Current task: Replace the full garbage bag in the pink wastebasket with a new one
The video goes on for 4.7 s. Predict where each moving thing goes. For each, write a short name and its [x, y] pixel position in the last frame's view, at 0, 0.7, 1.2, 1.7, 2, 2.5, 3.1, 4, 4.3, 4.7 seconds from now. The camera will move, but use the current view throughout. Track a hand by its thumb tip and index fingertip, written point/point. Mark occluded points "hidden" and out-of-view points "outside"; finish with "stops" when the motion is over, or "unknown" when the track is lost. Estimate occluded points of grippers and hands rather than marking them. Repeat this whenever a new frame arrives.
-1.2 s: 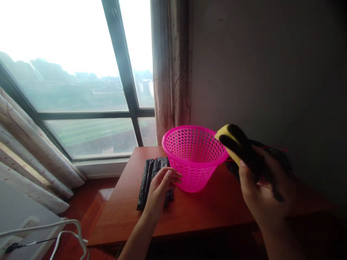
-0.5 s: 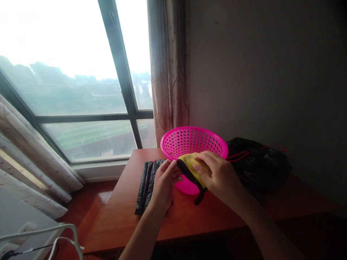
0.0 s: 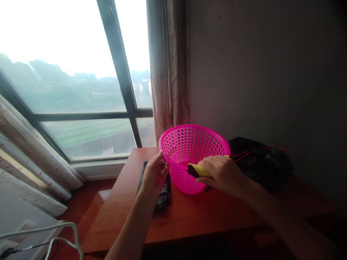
pink plastic wastebasket: [194, 155] [197, 156] [198, 156] [198, 156] [198, 159] [196, 158] [201, 154] stops
yellow and black cleaning cloth: [201, 170] [204, 171] [205, 170] [202, 171] [209, 173] [212, 169] [203, 176] [199, 177] [197, 175] [201, 173]
left hand: [165, 151]/[164, 157] [188, 164]/[190, 159] [196, 174]/[192, 161] [187, 165]/[185, 172] [178, 155]/[174, 167] [164, 148]/[173, 145] [178, 177]/[181, 172] [172, 160]/[172, 166] [170, 156]/[168, 162] [168, 148]/[168, 156]
right hand: [195, 181]/[203, 172] [198, 178]/[210, 173] [198, 177]/[209, 171] [196, 176]/[208, 173] [205, 179]/[212, 174] [205, 175]/[214, 170] [195, 181]/[206, 177] [202, 178]/[204, 182] [201, 176]/[202, 179] [204, 175]/[209, 180]

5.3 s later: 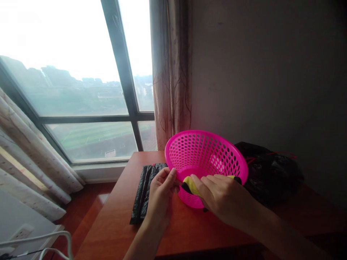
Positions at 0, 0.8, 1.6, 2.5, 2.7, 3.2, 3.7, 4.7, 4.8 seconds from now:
pink plastic wastebasket: [205, 165] [205, 164] [202, 167] [196, 164] [200, 162] [203, 162] [201, 167] [203, 164] [203, 165]
yellow and black cleaning cloth: [194, 186] [200, 182] [212, 205] [214, 198] [213, 198] [193, 188] [208, 192] [198, 191] [197, 191]
left hand: [177, 170]/[177, 176] [172, 165]/[175, 172] [161, 158]/[160, 167] [162, 166]/[162, 177] [162, 160]/[164, 168] [179, 180]/[182, 187] [165, 160]/[164, 165] [184, 184]/[187, 196] [184, 183]/[186, 196]
right hand: [200, 188]/[191, 181] [199, 187]/[205, 187] [212, 213]/[211, 201] [214, 202]/[209, 192] [214, 198]/[210, 194] [196, 190]/[199, 190] [207, 199]/[213, 193] [195, 199]/[208, 197] [195, 197]/[208, 197]

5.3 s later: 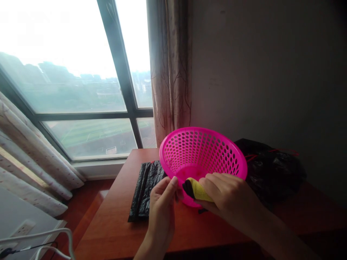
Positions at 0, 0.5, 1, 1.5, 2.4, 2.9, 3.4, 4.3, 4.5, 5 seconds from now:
pink plastic wastebasket: [202, 163] [203, 161] [202, 161] [202, 161] [202, 162] [202, 158] [200, 158] [196, 158] [201, 158] [202, 158]
yellow and black cleaning cloth: [197, 190] [204, 191] [201, 190] [203, 189] [212, 198] [193, 202] [209, 197] [210, 196] [208, 198] [200, 195]
left hand: [177, 178]/[177, 191] [164, 154]/[163, 159] [162, 155]/[164, 157] [162, 159]/[165, 167] [161, 152]/[161, 160] [180, 193]/[181, 195] [159, 148]/[160, 156] [158, 164]/[161, 169] [159, 164]/[164, 170] [168, 173]/[171, 181]
right hand: [195, 196]/[207, 195] [203, 198]/[209, 191] [205, 193]/[205, 193] [206, 191]/[205, 190] [211, 204]/[215, 197] [199, 200]/[195, 198] [213, 195]/[212, 191] [211, 201]/[207, 189] [212, 199]/[206, 189] [209, 195]/[200, 189]

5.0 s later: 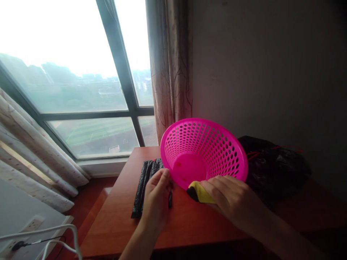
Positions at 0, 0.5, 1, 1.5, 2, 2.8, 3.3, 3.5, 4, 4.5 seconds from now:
pink plastic wastebasket: [203, 156] [208, 156] [205, 158] [207, 158] [203, 156] [202, 154] [198, 159] [202, 154] [205, 151] [206, 165]
yellow and black cleaning cloth: [201, 192] [208, 193] [207, 200] [213, 201] [199, 197] [195, 199] [216, 197] [210, 195] [198, 193] [223, 191]
left hand: [169, 170]/[172, 178] [164, 162]/[171, 171] [169, 167]/[169, 173] [159, 156]/[165, 164] [170, 177]/[174, 188] [182, 190]/[185, 190] [156, 151]/[157, 160] [162, 155]/[165, 164] [185, 178]/[185, 189] [177, 175]/[175, 190]
right hand: [211, 192]/[202, 186] [216, 193]/[206, 187] [215, 198]/[206, 192] [221, 199]/[210, 193] [209, 198]/[199, 190] [204, 199]/[194, 189] [226, 195]/[213, 191] [219, 193]/[208, 187] [206, 199]/[197, 188] [230, 191]/[220, 182]

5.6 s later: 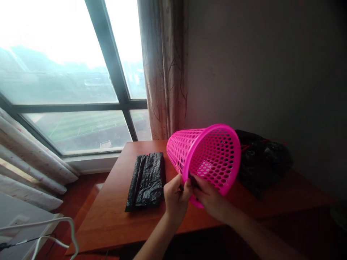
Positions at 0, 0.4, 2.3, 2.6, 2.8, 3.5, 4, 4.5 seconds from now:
pink plastic wastebasket: [204, 159] [206, 165] [204, 155] [204, 158] [208, 161] [202, 138] [192, 143] [201, 142]
yellow and black cleaning cloth: [192, 179] [199, 156] [184, 165] [196, 144] [201, 134] [191, 157] [213, 160] hidden
left hand: [187, 179]/[182, 194] [190, 181]/[184, 194] [179, 162]/[177, 174] [174, 159]/[171, 171] [179, 159]/[176, 171] [174, 137]/[174, 147] [171, 137]/[170, 145] [202, 142]/[200, 141]
right hand: [190, 186]/[182, 179] [199, 164]/[196, 157] [188, 166]/[181, 158] unknown

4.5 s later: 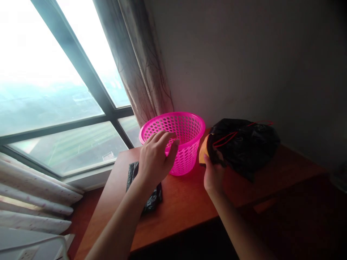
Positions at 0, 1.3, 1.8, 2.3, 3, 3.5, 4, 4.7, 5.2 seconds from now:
yellow and black cleaning cloth: hidden [186, 169] [191, 149] [189, 168] [190, 172] [202, 149] [191, 176] [193, 177] [206, 154]
left hand: [176, 142]/[177, 141] [183, 146]/[180, 148] [183, 146]/[182, 148] [179, 150]/[183, 145] [164, 153]/[172, 150] [156, 148]/[168, 148] [144, 143]/[154, 145] [137, 137]/[149, 129] [195, 154]/[198, 145]

